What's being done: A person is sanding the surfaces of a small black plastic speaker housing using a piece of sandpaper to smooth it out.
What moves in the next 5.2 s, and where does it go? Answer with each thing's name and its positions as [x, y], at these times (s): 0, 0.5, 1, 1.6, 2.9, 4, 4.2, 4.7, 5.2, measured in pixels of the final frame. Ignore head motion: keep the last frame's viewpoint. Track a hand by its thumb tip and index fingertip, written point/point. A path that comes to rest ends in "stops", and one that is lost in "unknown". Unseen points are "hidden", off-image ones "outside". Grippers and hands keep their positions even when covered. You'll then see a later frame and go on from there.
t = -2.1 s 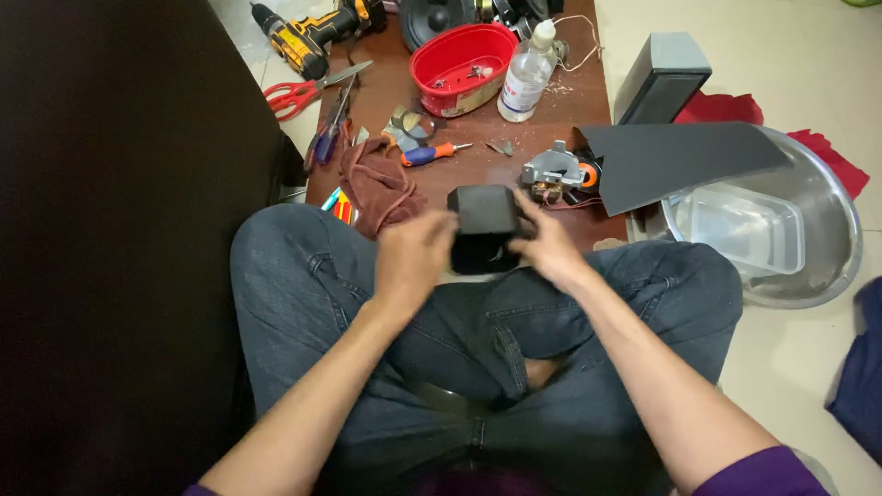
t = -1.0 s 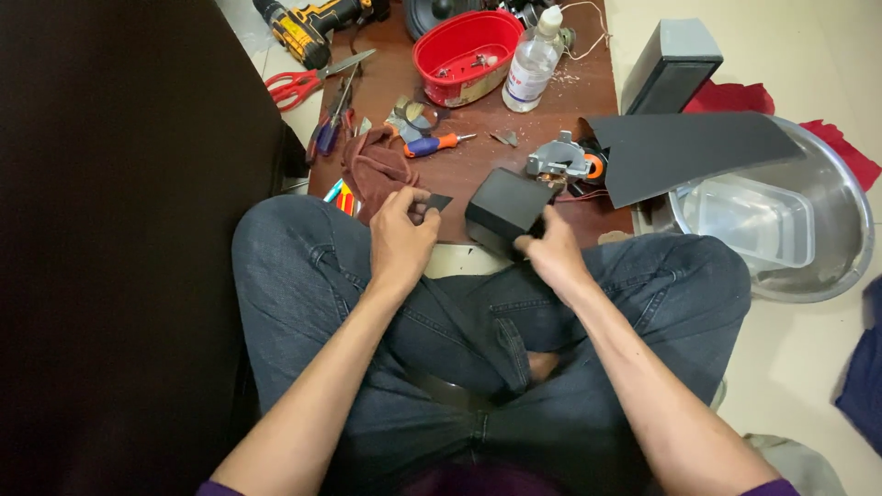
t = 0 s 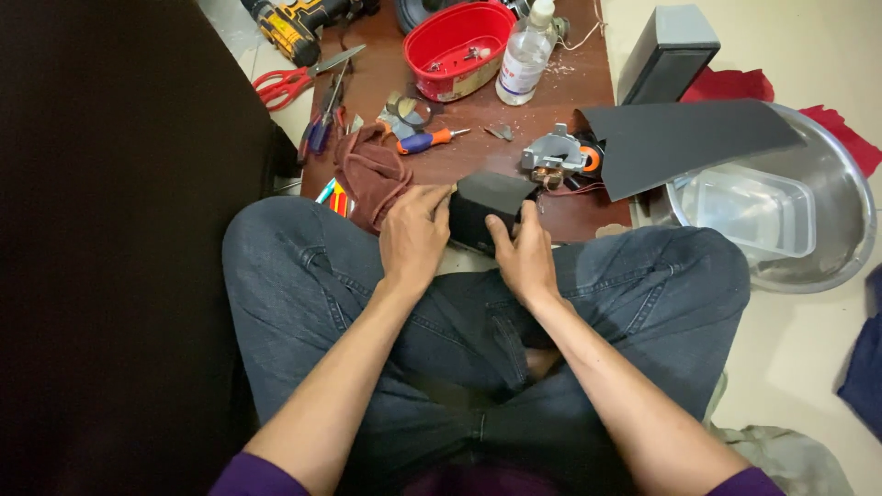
small black plastic speaker housing: [489, 211] [500, 219] stops
small piece of sandpaper: [451, 190] [468, 190] [488, 196] [482, 196] [467, 185] [505, 202] [499, 196] [470, 187] [492, 198]
left hand: [447, 199]/[453, 187] [463, 222]/[471, 189] [476, 241]/[490, 195] [463, 239]/[484, 195] [464, 239]/[463, 185] [487, 245]/[506, 196] [488, 246]/[499, 198] [460, 242]/[463, 183] [471, 250]/[488, 197]
right hand: [488, 223]/[515, 211] [484, 239]/[484, 226] [487, 243]/[484, 233] [489, 243]/[489, 231] [492, 237]/[489, 228] [487, 252]/[490, 235] [488, 255]/[490, 234] [489, 242]/[488, 228] [490, 240]/[490, 231]

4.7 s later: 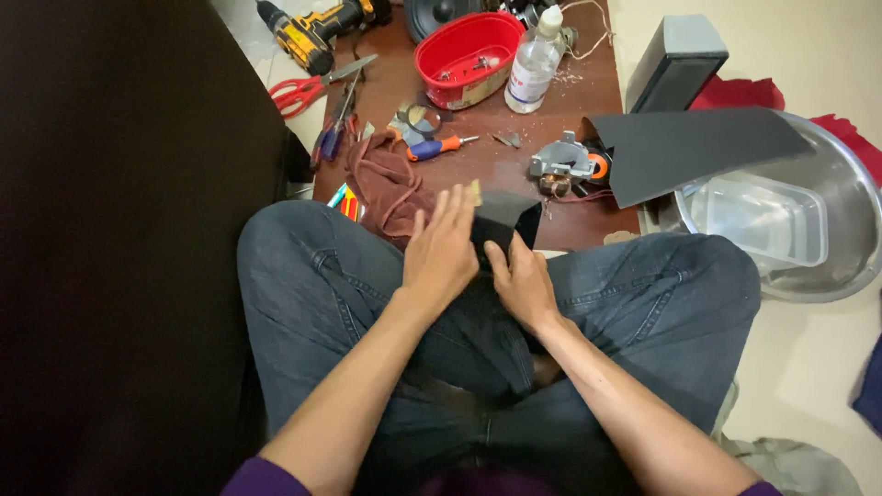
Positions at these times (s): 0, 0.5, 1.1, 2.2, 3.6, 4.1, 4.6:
small piece of sandpaper: [474, 193] [495, 204] [497, 210] [501, 203] [512, 200] [519, 202] [512, 210]
left hand: [463, 246]/[467, 189] [475, 255]/[492, 203] [493, 242]/[495, 204] [497, 222]/[507, 211] [501, 222]/[510, 199] [505, 227]/[523, 208] [496, 232]/[509, 220]
right hand: [493, 247]/[492, 234] [493, 245]/[493, 236] [499, 243]/[498, 227] [502, 244]/[504, 219] [506, 242]/[509, 220] [504, 247]/[506, 231] [502, 246]/[498, 236]

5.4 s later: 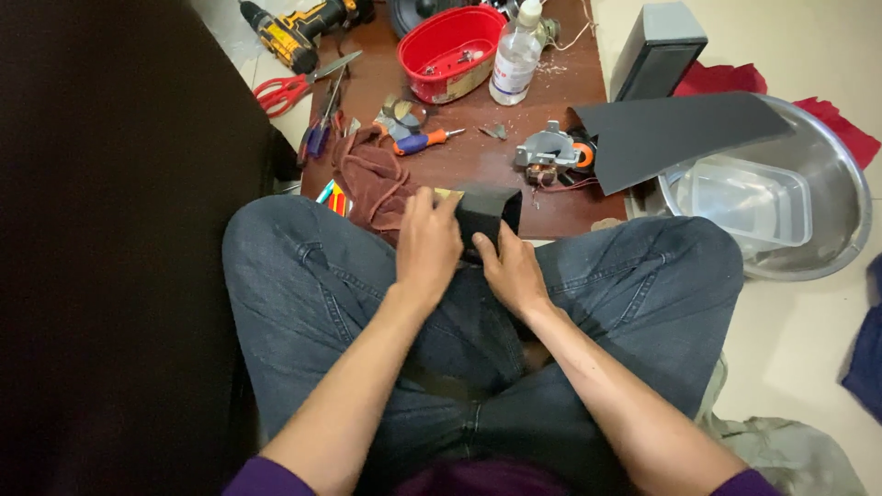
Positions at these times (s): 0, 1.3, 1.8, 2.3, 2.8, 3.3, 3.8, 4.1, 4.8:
small piece of sandpaper: [448, 198] [460, 201] [451, 200] [487, 206] [470, 199] [466, 199] [497, 206] [505, 207] [474, 202]
left hand: [452, 220]/[459, 200] [464, 225]/[471, 210] [449, 224]/[461, 208] [489, 232]/[500, 215] [469, 228]/[473, 211] [466, 219]/[476, 197] [495, 233]/[507, 213] [489, 225]/[506, 201] [465, 231]/[479, 198]

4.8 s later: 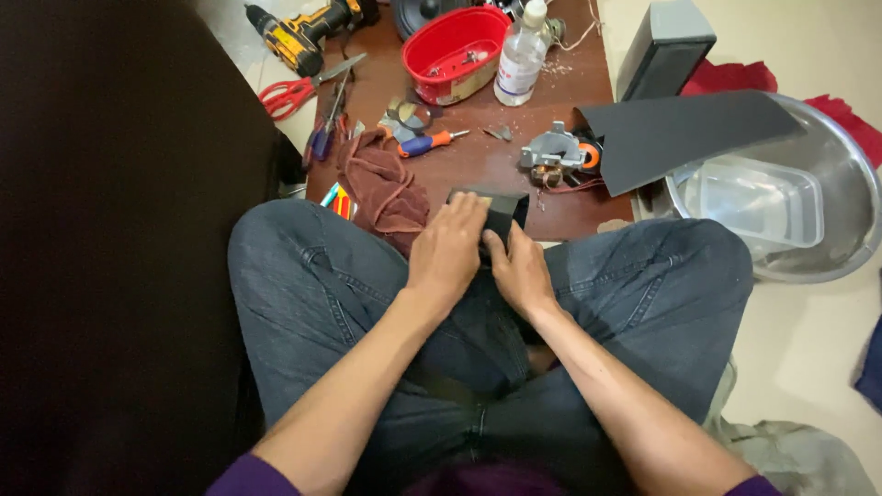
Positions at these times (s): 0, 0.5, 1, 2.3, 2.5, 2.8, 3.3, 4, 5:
small piece of sandpaper: [482, 203] [468, 197] [458, 189] [487, 209] [456, 193] [483, 208] [460, 188] [483, 197] [497, 205]
left hand: [473, 231]/[487, 198] [458, 226]/[475, 194] [447, 215]/[463, 186] [491, 251]/[485, 204] [464, 245]/[455, 189] [475, 263]/[483, 206] [471, 227]/[460, 185] [499, 239]/[495, 194] [509, 243]/[492, 198]
right hand: [493, 233]/[494, 221] [492, 233]/[495, 218] [491, 235]/[491, 221] [508, 211]/[521, 212] [475, 262]/[483, 234] [479, 252]/[476, 232] [480, 252]/[477, 237] [479, 257]/[477, 245] [497, 261]/[495, 259]

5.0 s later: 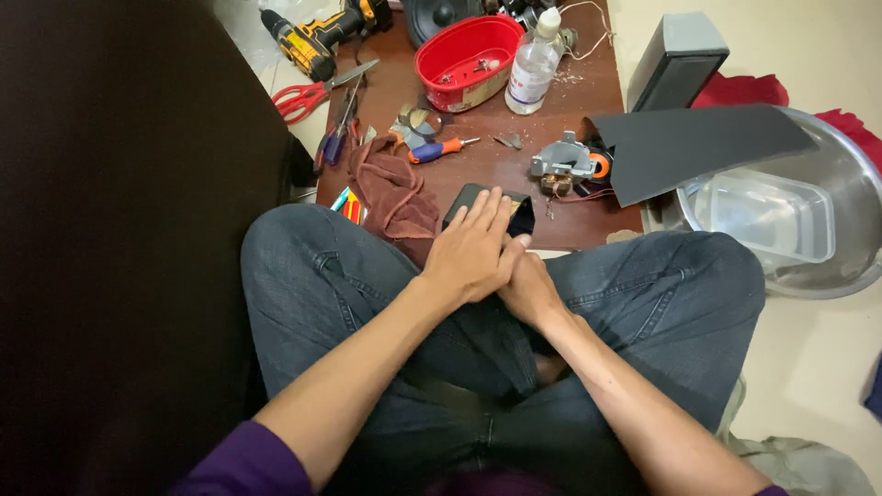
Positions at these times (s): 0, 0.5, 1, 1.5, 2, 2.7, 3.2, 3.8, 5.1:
small piece of sandpaper: [510, 208] [507, 217] [511, 222] [506, 225] [501, 229] hidden hidden hidden hidden
left hand: [521, 246]/[504, 200] [522, 250]/[506, 211] [511, 237]/[511, 200] [506, 239]/[504, 225] [483, 238]/[501, 225] [491, 248]/[506, 226] [460, 242]/[471, 225] [478, 250]/[476, 233] [494, 242]/[502, 233]
right hand: [506, 263]/[505, 262] [502, 262]/[496, 256] [502, 263]/[493, 253] [501, 259]/[493, 231] [494, 255]/[492, 237] [492, 257]/[494, 239] [486, 253]/[491, 238] [487, 256]/[492, 242] [494, 260]/[496, 250]

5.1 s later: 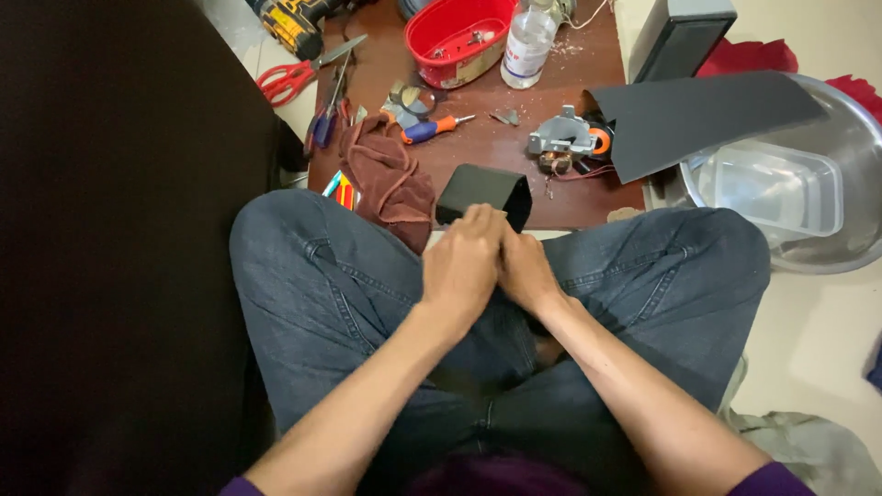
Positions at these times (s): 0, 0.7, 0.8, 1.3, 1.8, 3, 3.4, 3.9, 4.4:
small piece of sandpaper: hidden hidden hidden [501, 215] hidden hidden hidden hidden [455, 202]
left hand: [491, 232]/[500, 222] [478, 234]/[490, 209] [442, 221]/[454, 198] [488, 242]/[505, 212] [457, 218]/[473, 190] [453, 211]/[465, 184] [445, 216]/[458, 191] [450, 223]/[458, 193] [454, 228]/[465, 207]
right hand: [491, 250]/[494, 240] [490, 249]/[488, 226] [487, 246]/[489, 227] [489, 253]/[492, 236] [488, 245]/[489, 216] [488, 233]/[492, 229] [489, 234]/[490, 233] [488, 238]/[492, 234] [494, 232]/[496, 230]

